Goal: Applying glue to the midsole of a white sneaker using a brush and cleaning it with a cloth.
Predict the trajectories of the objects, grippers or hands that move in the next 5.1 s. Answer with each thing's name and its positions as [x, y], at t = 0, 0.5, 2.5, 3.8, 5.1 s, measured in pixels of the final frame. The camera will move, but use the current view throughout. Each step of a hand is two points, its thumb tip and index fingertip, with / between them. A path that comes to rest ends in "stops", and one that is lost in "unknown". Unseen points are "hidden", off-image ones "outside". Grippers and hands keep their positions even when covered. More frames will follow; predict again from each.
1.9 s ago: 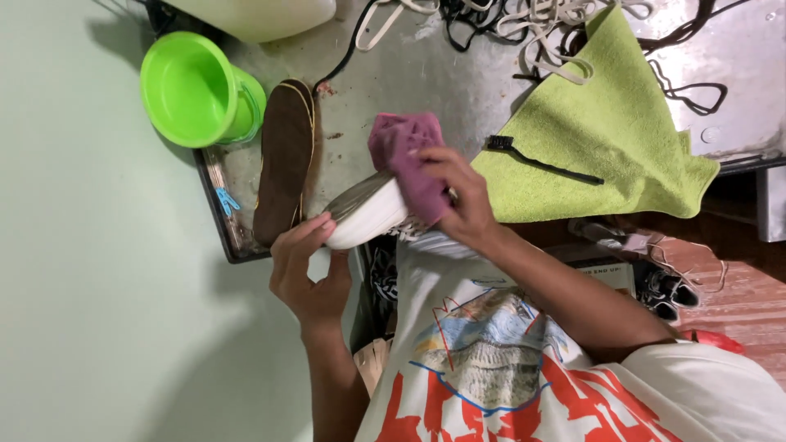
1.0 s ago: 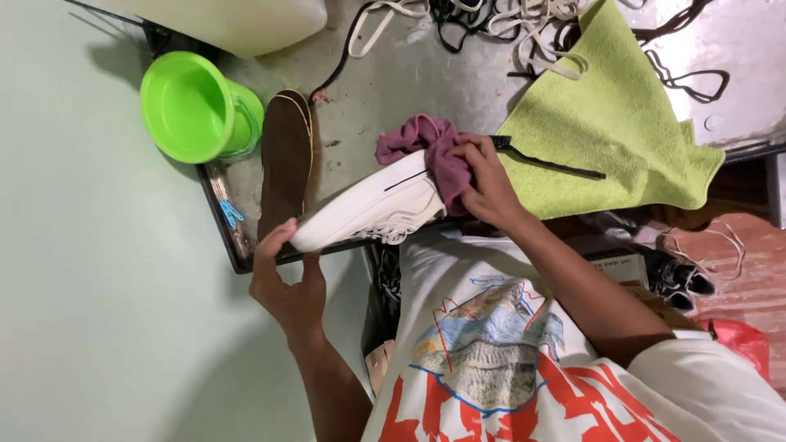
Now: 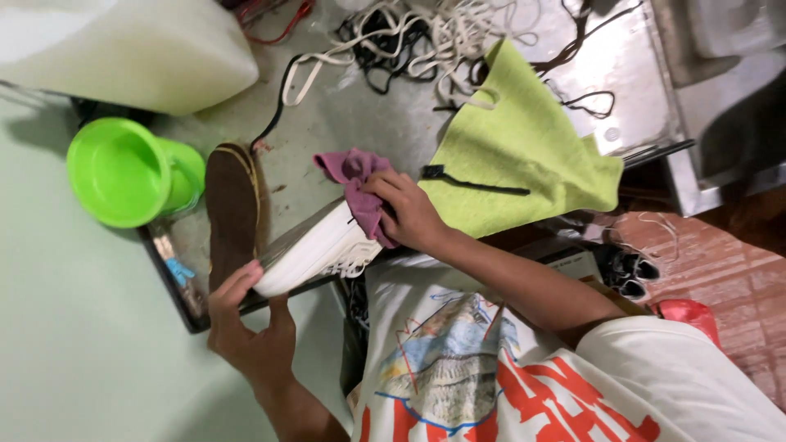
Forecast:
white sneaker: [322, 248] [337, 232] [314, 210] [329, 194] [315, 235]
purple cloth: [360, 187] [369, 172] [440, 57] [424, 54] [283, 189]
lime green towel: [516, 150] [516, 150] [516, 150] [467, 184] [418, 125]
left hand: [268, 275]/[259, 274] [279, 256]/[271, 249] [282, 253]/[239, 234] [360, 215]/[270, 187] [336, 214]/[233, 202]
right hand: [385, 205]/[362, 192] [392, 203]/[382, 181] [457, 49]/[456, 25] [461, 33]/outside [310, 219]/[301, 205]

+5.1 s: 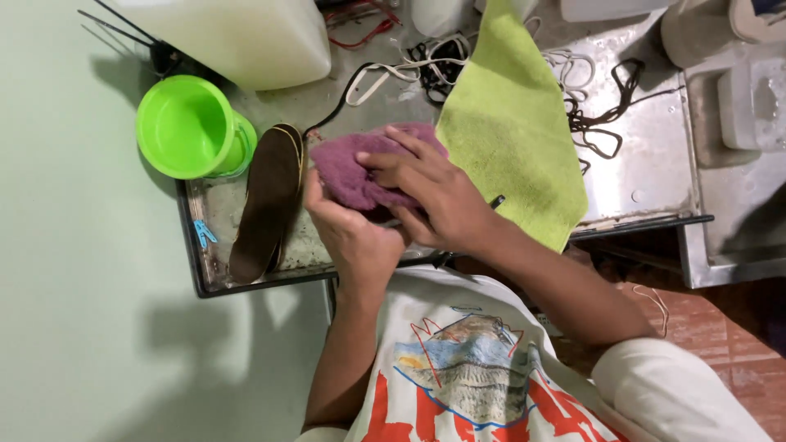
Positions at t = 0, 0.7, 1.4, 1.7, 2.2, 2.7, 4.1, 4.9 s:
white sneaker: [378, 216] [347, 171] [334, 197] [336, 201] [337, 200] [330, 201] [347, 189] [345, 179]
purple cloth: [368, 166] [441, 143] [439, 179] [434, 182] [363, 228] [363, 197] [399, 205] [523, 95]
left hand: [399, 203]/[317, 168] [352, 189]/[293, 155] [289, 254]/[269, 227] [296, 266]/[283, 243] [287, 274]/[282, 247] [287, 269]/[283, 248] [300, 249]/[297, 223] [281, 228]/[281, 200]
right hand: [386, 197]/[378, 184] [484, 128]/[476, 119] [392, 195]/[394, 166] [390, 210]/[383, 195] [377, 245]/[366, 232] [360, 222]/[342, 217] [410, 198]/[405, 204] [545, 107]/[556, 81]

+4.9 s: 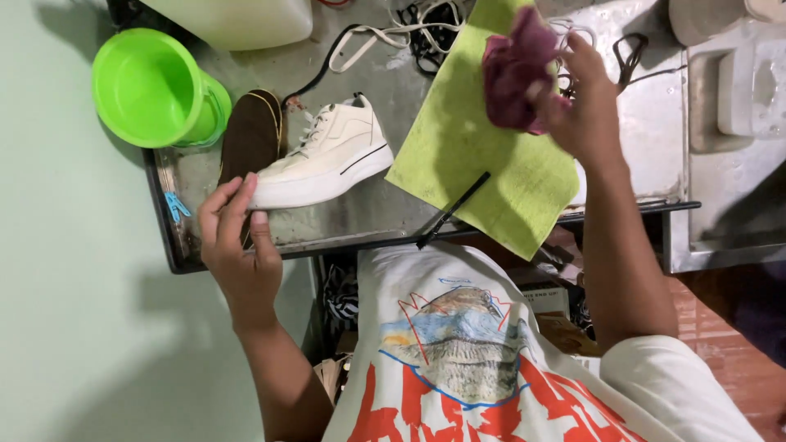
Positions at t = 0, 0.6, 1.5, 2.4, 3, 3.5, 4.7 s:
white sneaker: [323, 160] [350, 143] [337, 139] [308, 184] [311, 178] stops
purple cloth: [518, 74] [521, 97] stops
black toothbrush: [454, 209] [487, 201] outside [336, 164] [305, 182] [322, 177] [360, 145]
left hand: [252, 212]/[252, 180] [347, 177]/[263, 150] [321, 179]/[244, 158] [299, 238]/[237, 214] [295, 239]/[234, 214] [290, 236]/[235, 213] [286, 225]/[232, 202]
right hand: [540, 88]/[554, 60] [511, 191]/[500, 180] outside [375, 170]/[386, 167] [343, 184]/[352, 180] [352, 185]/[362, 181] [381, 148]/[396, 149]

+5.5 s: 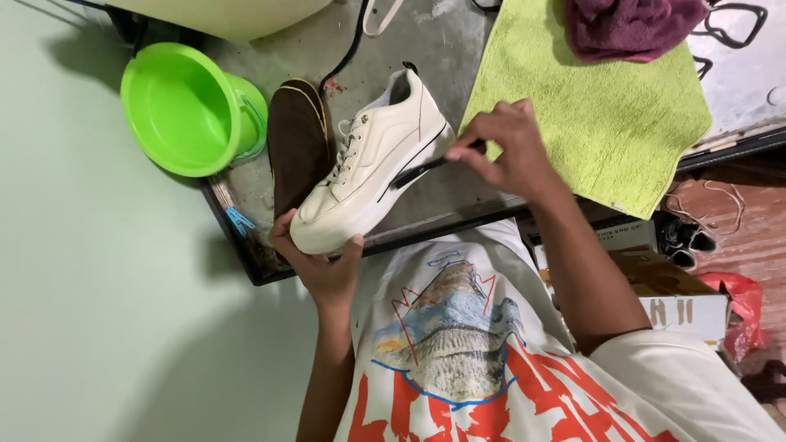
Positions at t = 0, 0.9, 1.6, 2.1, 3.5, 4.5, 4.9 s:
white sneaker: [373, 166] [384, 180] [387, 183] [393, 189] [388, 186] [373, 172] [375, 169]
black toothbrush: [437, 163] [439, 160] [446, 150] [437, 167] [462, 161] [430, 160] [431, 150]
left hand: [365, 235]/[293, 214] [381, 252]/[308, 228] [379, 258]/[314, 232] [383, 265]/[323, 238] [376, 260]/[316, 236] [356, 243]/[305, 224] [361, 242]/[304, 222]
right hand: [450, 149]/[463, 147] [453, 146]/[466, 147] [454, 149]/[463, 152] [452, 164]/[464, 164] [477, 155]/[485, 157] [442, 148]/[456, 143] [439, 144]/[450, 144]

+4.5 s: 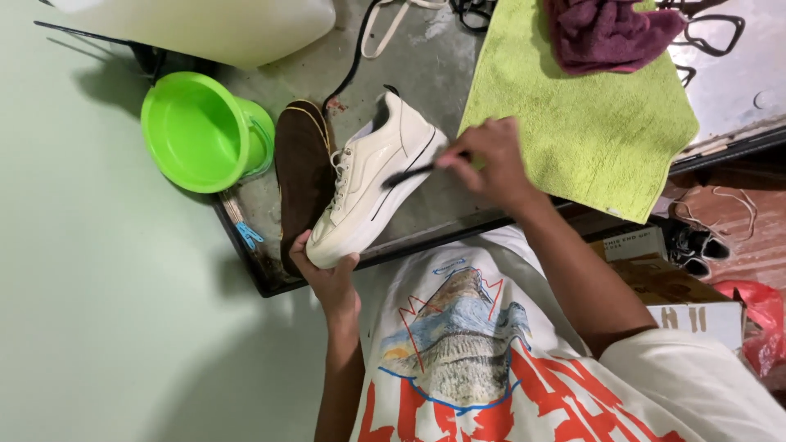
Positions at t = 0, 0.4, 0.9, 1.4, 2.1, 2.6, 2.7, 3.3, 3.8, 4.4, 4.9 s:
white sneaker: [373, 182] [374, 178] [376, 176] [382, 182] [409, 187] [446, 167] [448, 172] [448, 161] [399, 196] [398, 203] [396, 203]
black toothbrush: [426, 168] [426, 159] [404, 194] [406, 219] [615, 96] outside outside hidden hidden [414, 160] [407, 182]
left hand: [358, 251]/[309, 233] [362, 249]/[308, 231] [366, 248]/[310, 233] [375, 254]/[315, 231] [395, 251]/[346, 228] [433, 243]/[382, 210] [437, 238]/[388, 201] [444, 219]/[386, 169] [385, 255]/[335, 205] [406, 262]/[348, 208] [400, 261]/[343, 211]
right hand: [436, 157]/[450, 152] [433, 153]/[444, 153] [414, 179]/[424, 177] [415, 206]/[426, 201] [646, 90]/[651, 94] outside outside unknown

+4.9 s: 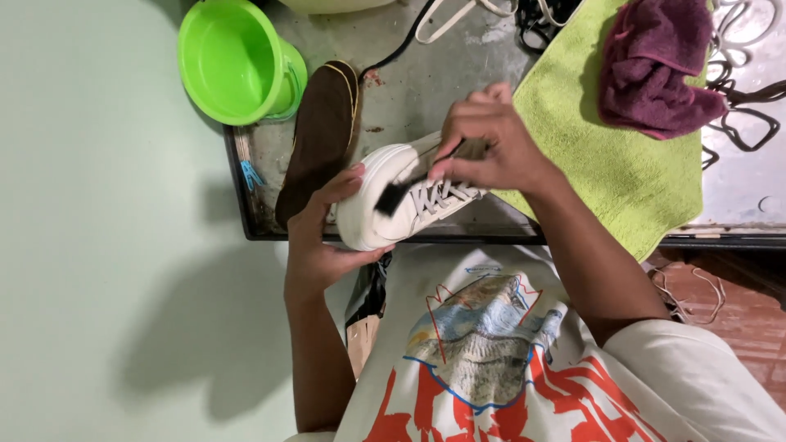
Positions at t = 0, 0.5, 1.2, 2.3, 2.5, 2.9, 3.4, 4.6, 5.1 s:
white sneaker: [408, 194] [408, 196] [431, 192] [436, 181] [426, 184] [415, 181] [411, 173] [418, 178] [408, 183]
black toothbrush: [424, 177] [424, 188] [445, 171] [472, 154] [459, 158] [438, 160] [430, 148] [437, 170] [423, 195]
left hand: [394, 248]/[357, 186] [395, 248]/[361, 188] [419, 250]/[401, 176] [425, 237]/[410, 155] [416, 235]/[398, 157] [404, 235]/[380, 156] [395, 227]/[372, 147] [391, 228]/[381, 152] [395, 233]/[375, 160]
right hand: [436, 174]/[446, 160] [436, 183]/[443, 165] [456, 176]/[464, 156] [480, 161]/[487, 152] [462, 173]/[474, 148] [444, 177]/[453, 147] [434, 173]/[436, 144] [442, 171]/[452, 154] [420, 192]/[434, 183]

